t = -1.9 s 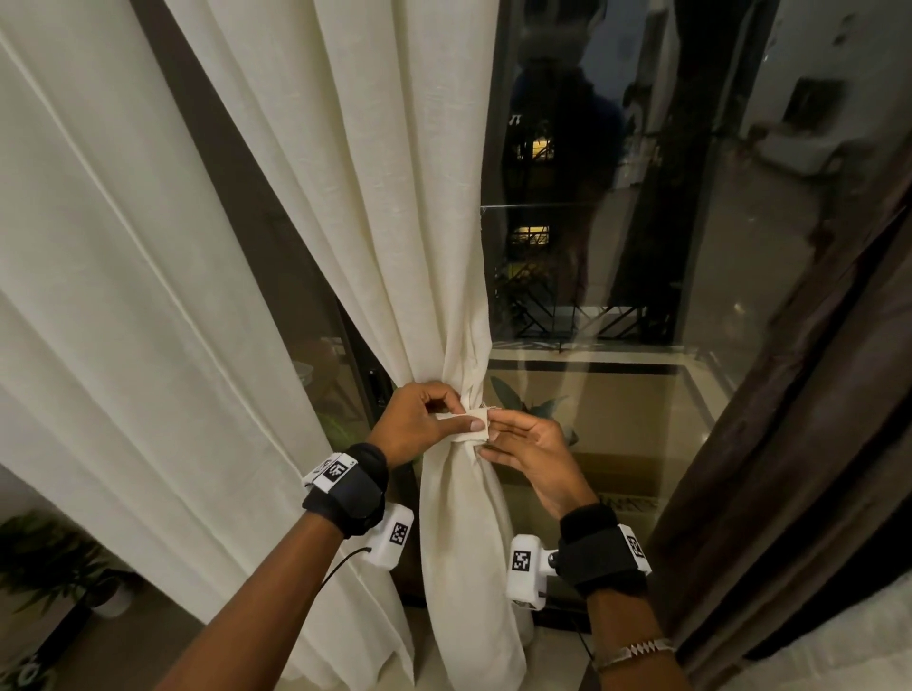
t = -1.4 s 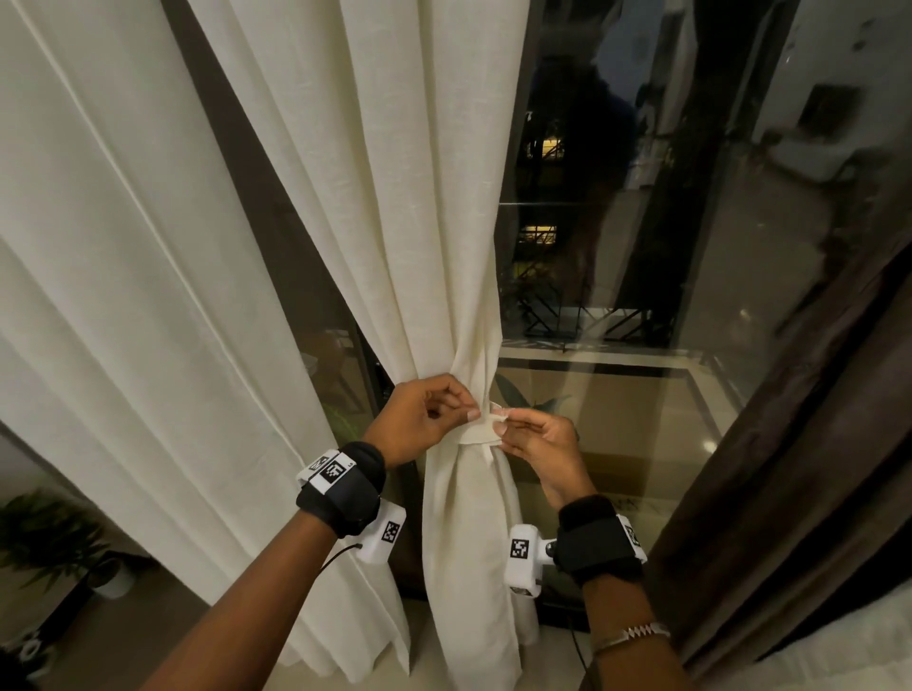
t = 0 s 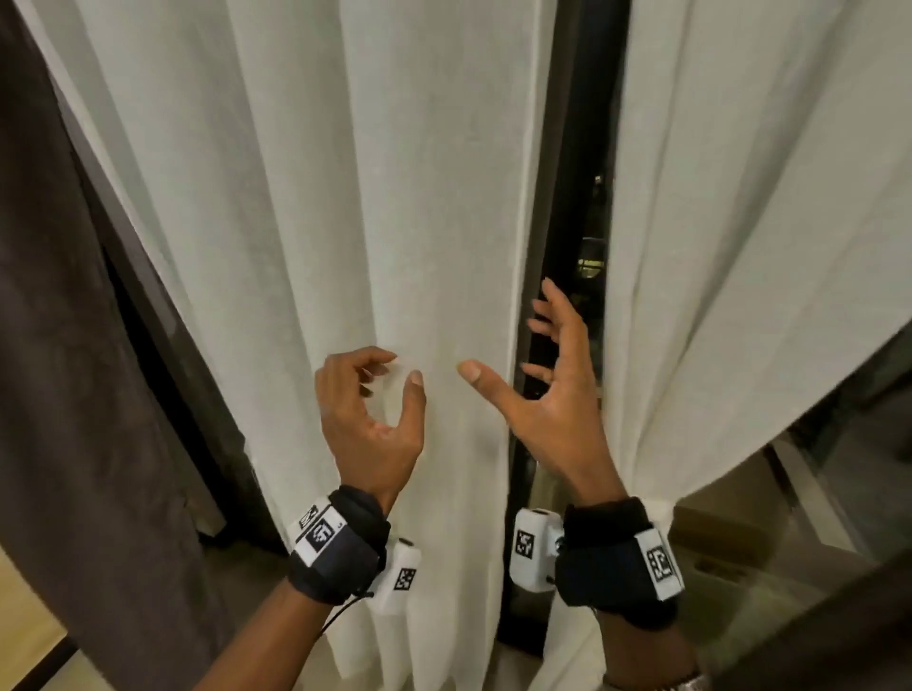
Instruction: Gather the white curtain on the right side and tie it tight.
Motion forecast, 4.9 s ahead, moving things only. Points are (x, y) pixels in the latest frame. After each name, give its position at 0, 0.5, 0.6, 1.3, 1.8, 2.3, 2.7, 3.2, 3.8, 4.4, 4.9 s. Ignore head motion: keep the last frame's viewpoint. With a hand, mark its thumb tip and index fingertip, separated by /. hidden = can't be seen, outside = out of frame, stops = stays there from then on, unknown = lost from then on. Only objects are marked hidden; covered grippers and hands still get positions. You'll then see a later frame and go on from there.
white curtain: (370, 285) (352, 255) (335, 254) (325, 272) (330, 277) (356, 299) (366, 315) (387, 331) (396, 350) (389, 361) (390, 369)
white fabric tieback: hidden (235, 459) (235, 459) (235, 459) (235, 459) (235, 459) (235, 459) (235, 459) (399, 494) (421, 510) (482, 394)
left hand: (415, 375)/(393, 361) (427, 402)/(431, 390) (440, 424)/(445, 401) (375, 410)/(381, 385) (297, 373)/(291, 366) (247, 376)/(189, 357) (317, 410)/(335, 409) (387, 416)/(386, 425) (371, 413)/(375, 426) (360, 454)/(362, 434) (346, 486)/(365, 471)
right hand: (470, 367)/(545, 284) (433, 359)/(457, 339) (396, 359)/(450, 328) (379, 349)/(390, 344) (385, 343)/(391, 336) (414, 351)/(427, 341) (378, 372)/(387, 358) (352, 446)/(362, 417) (359, 516)/(380, 510) (444, 529)/(457, 528) (437, 420)/(432, 413)

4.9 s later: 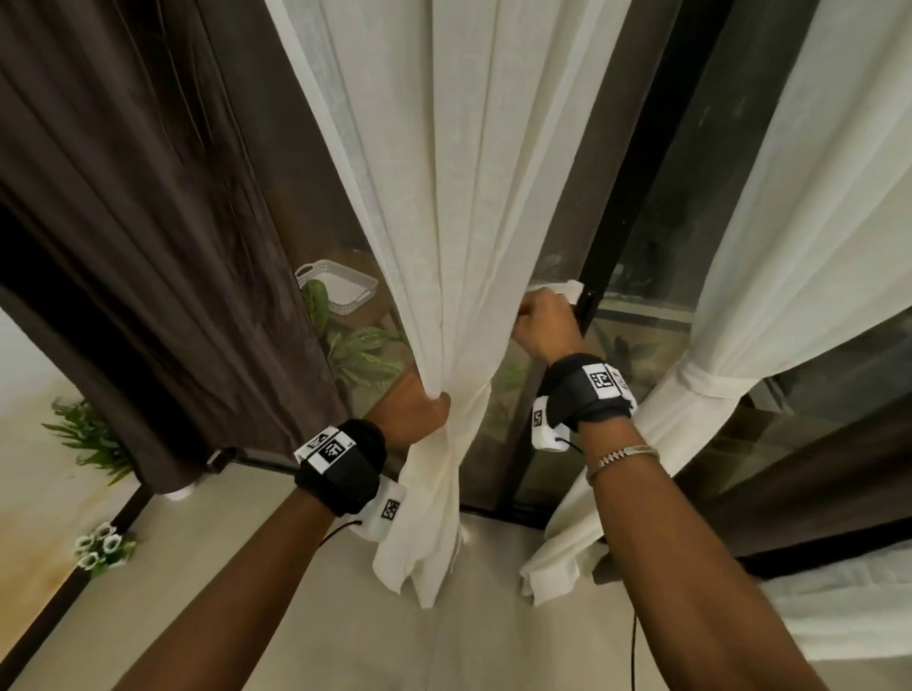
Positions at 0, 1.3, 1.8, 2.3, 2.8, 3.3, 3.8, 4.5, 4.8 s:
white curtain: (453, 271) (424, 273) (449, 266) (461, 259) (465, 249) (446, 252) (443, 266) (423, 239) (446, 220)
white fabric tieback: (556, 293) (450, 387) (427, 370) (449, 355) (468, 334) (461, 372) (456, 378) (436, 389) (436, 389)
left hand: (438, 394)/(451, 379) (448, 352)/(450, 344) (402, 400)/(402, 400) (433, 358)/(412, 376) (459, 340)/(445, 312) (460, 386)/(458, 374) (453, 384)/(439, 383) (357, 203)/(353, 197) (347, 195)/(347, 203)
right hand: (518, 321)/(508, 315) (421, 405)/(428, 394) (445, 367)/(459, 366) (458, 360)/(471, 356) (458, 363)/(471, 357) (459, 373)/(464, 370) (457, 389)/(451, 380) (482, 192)/(514, 170) (545, 157)/(588, 161)

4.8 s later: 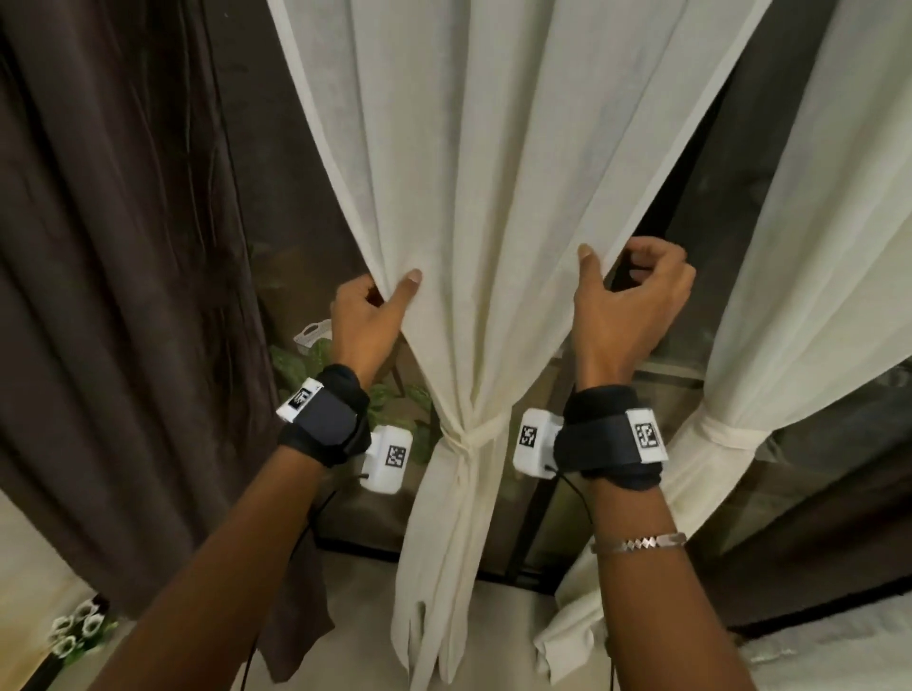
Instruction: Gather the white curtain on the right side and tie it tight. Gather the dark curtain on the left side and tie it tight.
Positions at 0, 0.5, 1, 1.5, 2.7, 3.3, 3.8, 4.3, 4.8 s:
white curtain: (484, 292) (475, 274) stops
dark brown curtain: (135, 313) (135, 313) (57, 205) (35, 186) outside outside outside outside (32, 210)
left hand: (414, 275)/(411, 280) (263, 315)/(265, 311) (125, 268)/(71, 250) (134, 251)/(49, 226) (77, 200)/(68, 186) outside (26, 220)/(32, 188) outside/(12, 160) (90, 281)/(105, 268)
right hand: (588, 247)/(623, 250) (279, 317)/(294, 327) (200, 280)/(251, 256) (216, 249)/(249, 248) (112, 199)/(100, 204) (69, 153)/(111, 161) (14, 153)/(57, 146) outside (79, 367)/(109, 333)

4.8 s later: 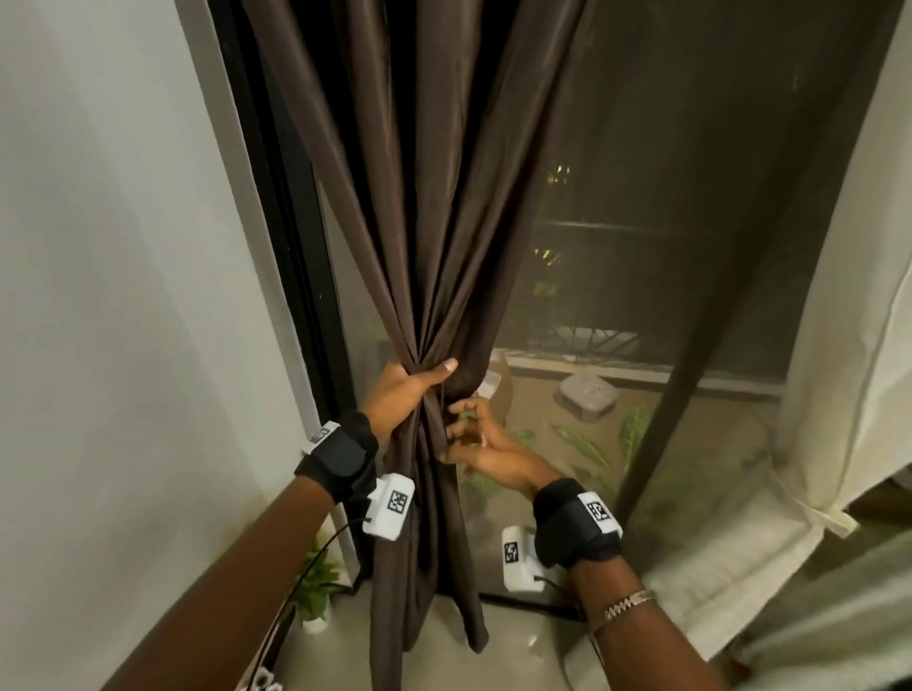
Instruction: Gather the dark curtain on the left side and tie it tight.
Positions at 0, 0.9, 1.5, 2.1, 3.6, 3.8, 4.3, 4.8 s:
dark brown curtain: (435, 299) (450, 282) (528, 96) (511, 218) (477, 279) (472, 288) (496, 299) (516, 278)
dark brown tieback: hidden hidden hidden hidden (398, 364) (417, 379) (419, 396) (456, 417)
left hand: (456, 364)/(444, 346) (474, 352)/(464, 318) (551, 201)/(507, 149) (475, 375)/(463, 337) (381, 341)/(387, 323) (392, 349)/(406, 334) (387, 388)/(359, 359) (438, 438)/(439, 428)
right hand: (442, 454)/(448, 413) (453, 397)/(453, 359) (474, 241)/(463, 208) (492, 281)/(479, 280) (448, 401)/(437, 400) (438, 399)/(441, 372) (463, 372)/(466, 367) (472, 359)/(483, 346)

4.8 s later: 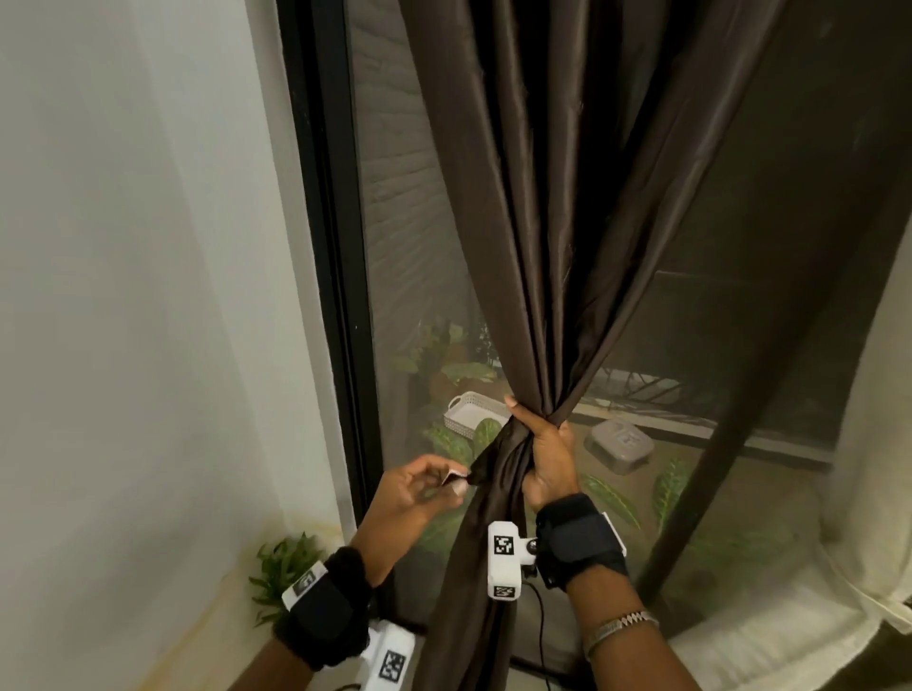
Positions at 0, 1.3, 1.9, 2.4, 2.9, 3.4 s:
dark brown curtain: (553, 328) (475, 328) (479, 338) (491, 344) (488, 348) (487, 361)
dark brown tieback: (482, 467) (514, 434) (510, 441) (509, 443) (502, 444) (491, 471)
left hand: (461, 486)/(464, 475) (505, 450)/(498, 400) (510, 448)/(501, 442) (512, 440)/(499, 442) (499, 416)/(503, 438) (459, 351)/(421, 362)
right hand: (503, 406)/(514, 393) (521, 444)/(532, 441) (517, 447)/(522, 443) (516, 444)/(511, 442) (507, 459)/(504, 438) (535, 353)/(550, 362)

